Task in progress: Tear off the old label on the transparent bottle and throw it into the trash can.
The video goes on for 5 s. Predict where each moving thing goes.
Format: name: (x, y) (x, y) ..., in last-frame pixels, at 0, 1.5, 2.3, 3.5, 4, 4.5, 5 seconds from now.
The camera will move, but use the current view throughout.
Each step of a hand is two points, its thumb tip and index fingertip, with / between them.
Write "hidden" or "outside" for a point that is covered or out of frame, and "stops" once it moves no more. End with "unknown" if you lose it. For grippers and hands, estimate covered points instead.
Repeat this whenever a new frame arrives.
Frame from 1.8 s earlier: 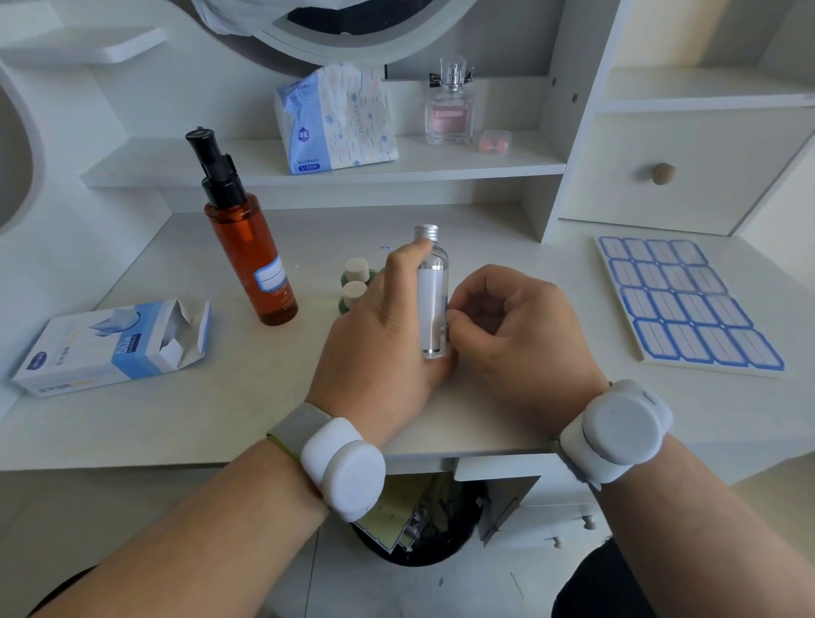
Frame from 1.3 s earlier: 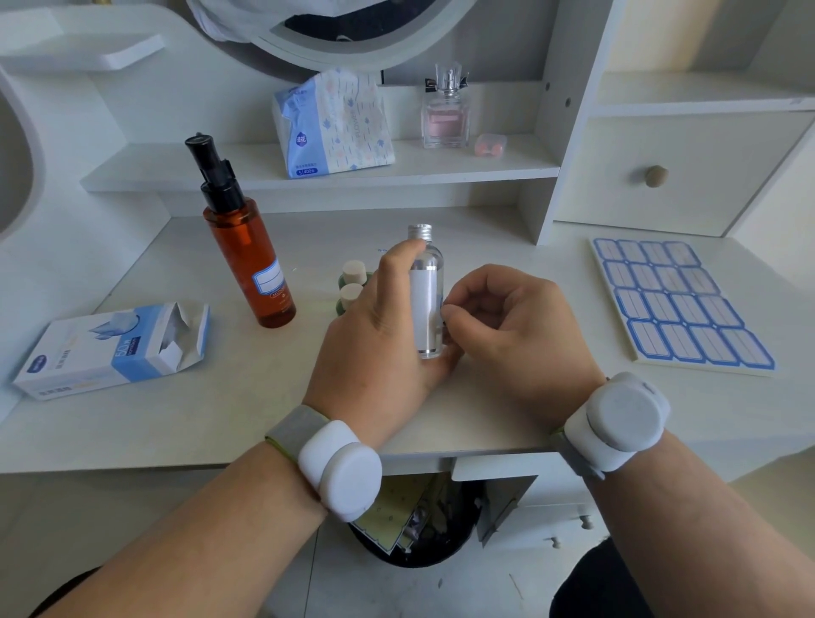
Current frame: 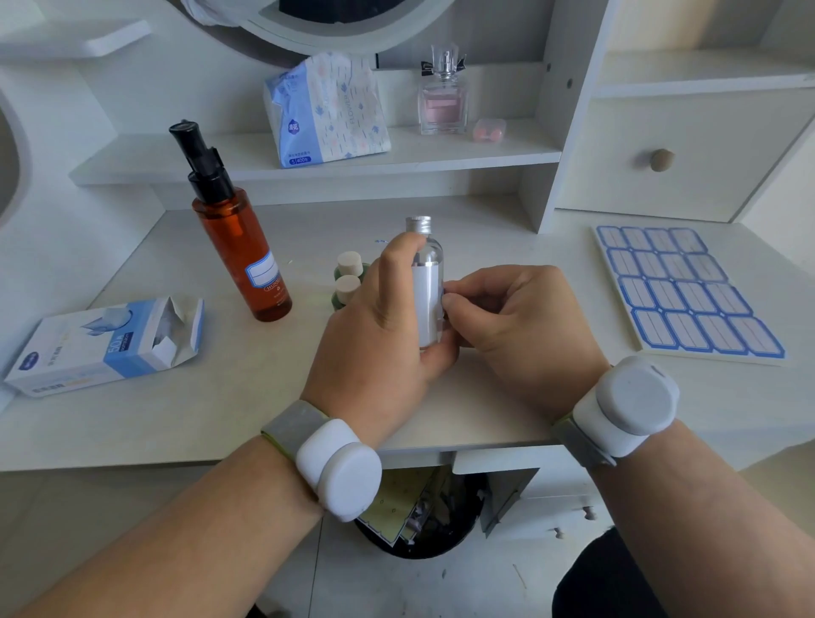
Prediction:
left hand: (456, 323)/(420, 241) (451, 318)/(409, 236) (456, 314)/(410, 235) (456, 320)/(404, 232) stops
right hand: (453, 296)/(438, 296) (440, 302)/(437, 301) (447, 297)/(436, 306) (444, 299)/(435, 307) (440, 301)/(444, 313) stops

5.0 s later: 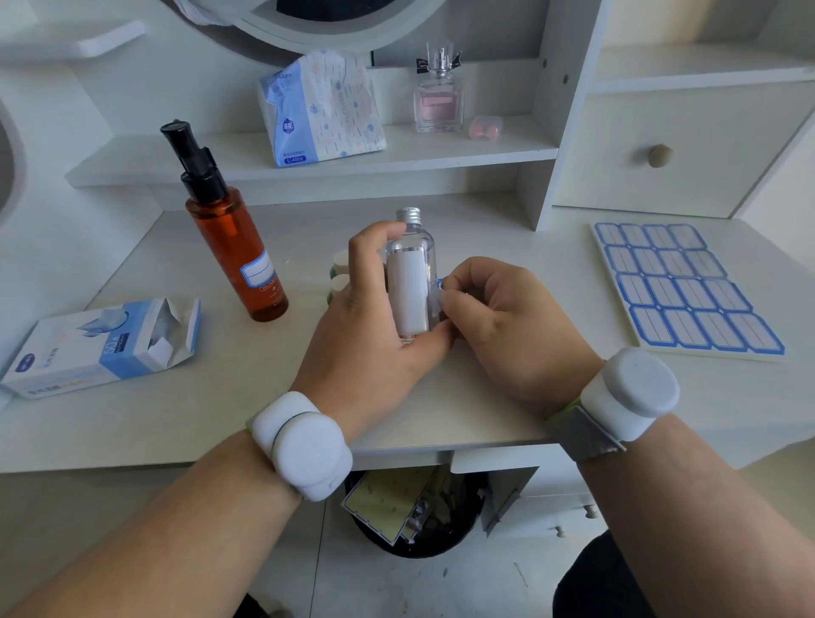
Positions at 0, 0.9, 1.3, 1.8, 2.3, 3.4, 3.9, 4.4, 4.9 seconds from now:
right hand: (448, 296)/(444, 312) (439, 290)/(448, 317) (445, 283)/(449, 311) (438, 275)/(449, 294) (453, 289)/(450, 292) (457, 285)/(456, 300) (438, 277)/(448, 304) (447, 288)/(454, 310) (441, 288)/(451, 311)

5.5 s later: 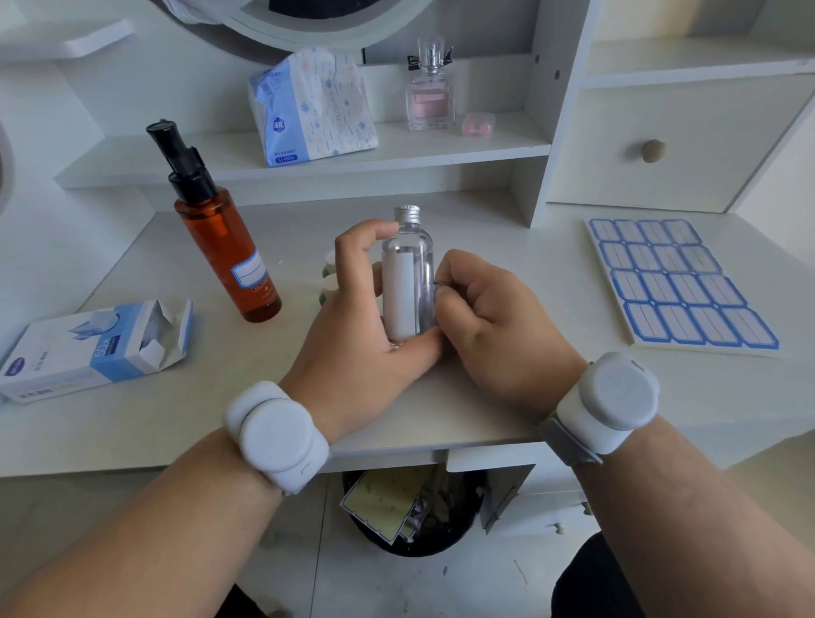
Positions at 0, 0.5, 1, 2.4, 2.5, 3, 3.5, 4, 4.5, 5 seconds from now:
transparent bottle with silver cap: (407, 275) (404, 273) (410, 275) (399, 270) (392, 267) (393, 274) (410, 279) stops
old blue-bordered label: hidden hidden hidden (430, 285) (420, 288) (415, 288) (421, 298) (428, 307) stops
left hand: (444, 328)/(396, 230) (450, 321)/(392, 227) (452, 330)/(398, 230) (438, 315)/(397, 206) (426, 313)/(391, 205) (425, 341)/(399, 214) (437, 333)/(409, 215) (432, 328)/(414, 224) (420, 332)/(417, 228) (426, 331)/(420, 231)
right hand: (443, 293)/(449, 312) (430, 285)/(442, 312) (447, 287)/(449, 313) (433, 294)/(436, 298) (438, 299)/(436, 297) (422, 312)/(425, 298) (433, 285)/(436, 301) (440, 285)/(431, 306) stops

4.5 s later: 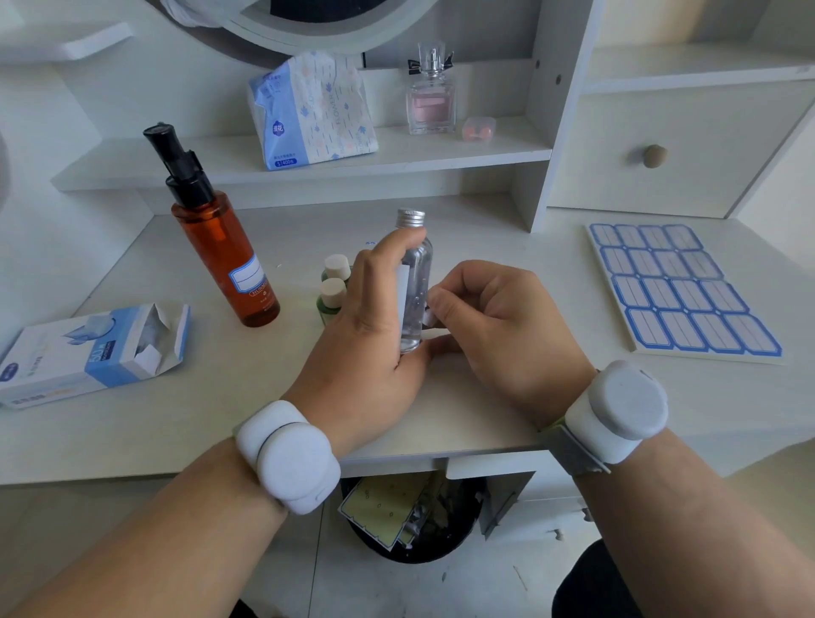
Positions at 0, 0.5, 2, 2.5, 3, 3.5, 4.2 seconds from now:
old blue-bordered label: (428, 315) (431, 316) (424, 299) (426, 304) (428, 306) (427, 299) (424, 290)
left hand: (420, 338)/(417, 234) (425, 337)/(420, 237) (435, 334)/(407, 226) (428, 338)/(411, 231) (426, 340)/(418, 230) (430, 344)/(426, 236) (426, 341)/(405, 222)
right hand: (439, 293)/(428, 314) (439, 291)/(433, 318) (428, 298)/(425, 318) (430, 303)/(424, 321) (432, 306)/(427, 323) (438, 312)/(432, 324) (433, 299)/(429, 279)

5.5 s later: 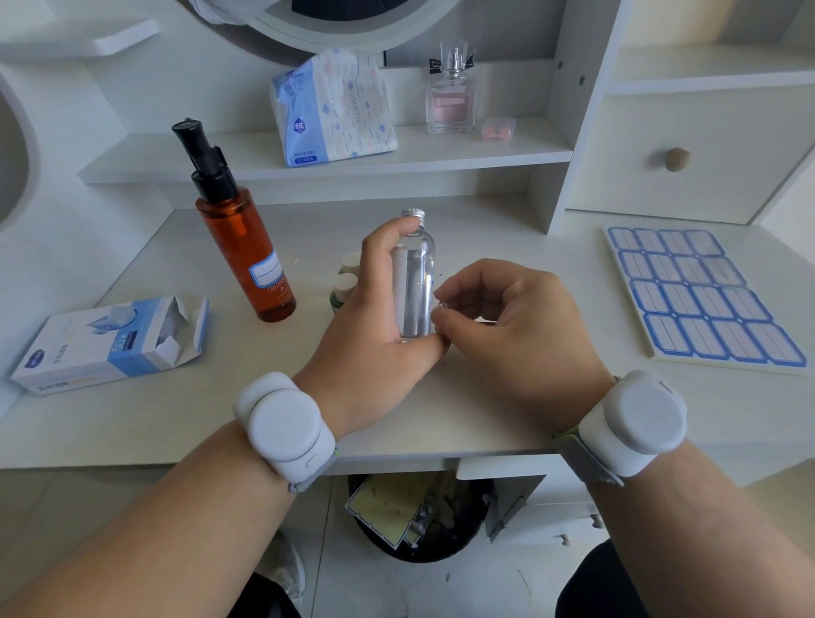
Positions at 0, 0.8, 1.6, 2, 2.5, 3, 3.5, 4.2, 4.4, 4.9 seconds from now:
transparent bottle with silver cap: (413, 278) (415, 278) (420, 286) (423, 287) (418, 285) (411, 281) (406, 271) (418, 271) (409, 285) (418, 295)
old blue-bordered label: (439, 305) (472, 321) hidden hidden hidden (430, 295) (419, 274) (427, 263) (422, 275) (427, 287)
left hand: (440, 330)/(418, 222) (442, 337)/(415, 220) (430, 346)/(427, 236) (429, 348)/(432, 236) (430, 345)/(424, 230) (461, 335)/(413, 223) (446, 312)/(398, 208) (421, 276)/(425, 226) (433, 316)/(431, 243) (426, 328)/(439, 261)
right hand: (442, 311)/(438, 300) (478, 323)/(441, 310) (418, 534)/(404, 538) (443, 493)/(445, 508) (396, 550)/(380, 557) (429, 436)/(400, 429) (454, 312)/(437, 279) (459, 282)/(438, 268) (451, 293)/(442, 294) (454, 313)/(445, 312)

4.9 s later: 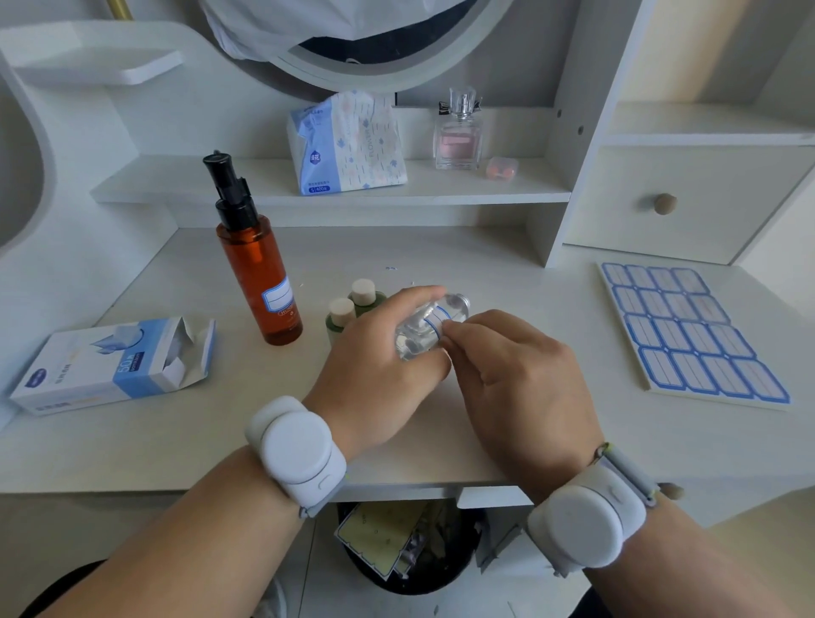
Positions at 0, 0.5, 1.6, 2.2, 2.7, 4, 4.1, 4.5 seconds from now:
transparent bottle with silver cap: (428, 325) (429, 331) (430, 326) (425, 335) (428, 317) (427, 370) (428, 371) (421, 372)
old blue-bordered label: (437, 317) (441, 320) (438, 318) (438, 325) (447, 302) hidden hidden hidden
left hand: (436, 357)/(448, 292) (437, 361)/(451, 295) (430, 358)/(450, 296) (442, 357)/(459, 307) (446, 310)/(422, 328) (436, 301)/(425, 352) (434, 301)/(423, 354) (428, 299)/(410, 353)
right hand: (462, 343)/(453, 342) (464, 348)/(458, 350) (460, 333)/(449, 337) (472, 338)/(456, 327) (469, 326)/(457, 315) (457, 333)/(459, 360) (457, 335)/(457, 360) (453, 337)/(463, 365)

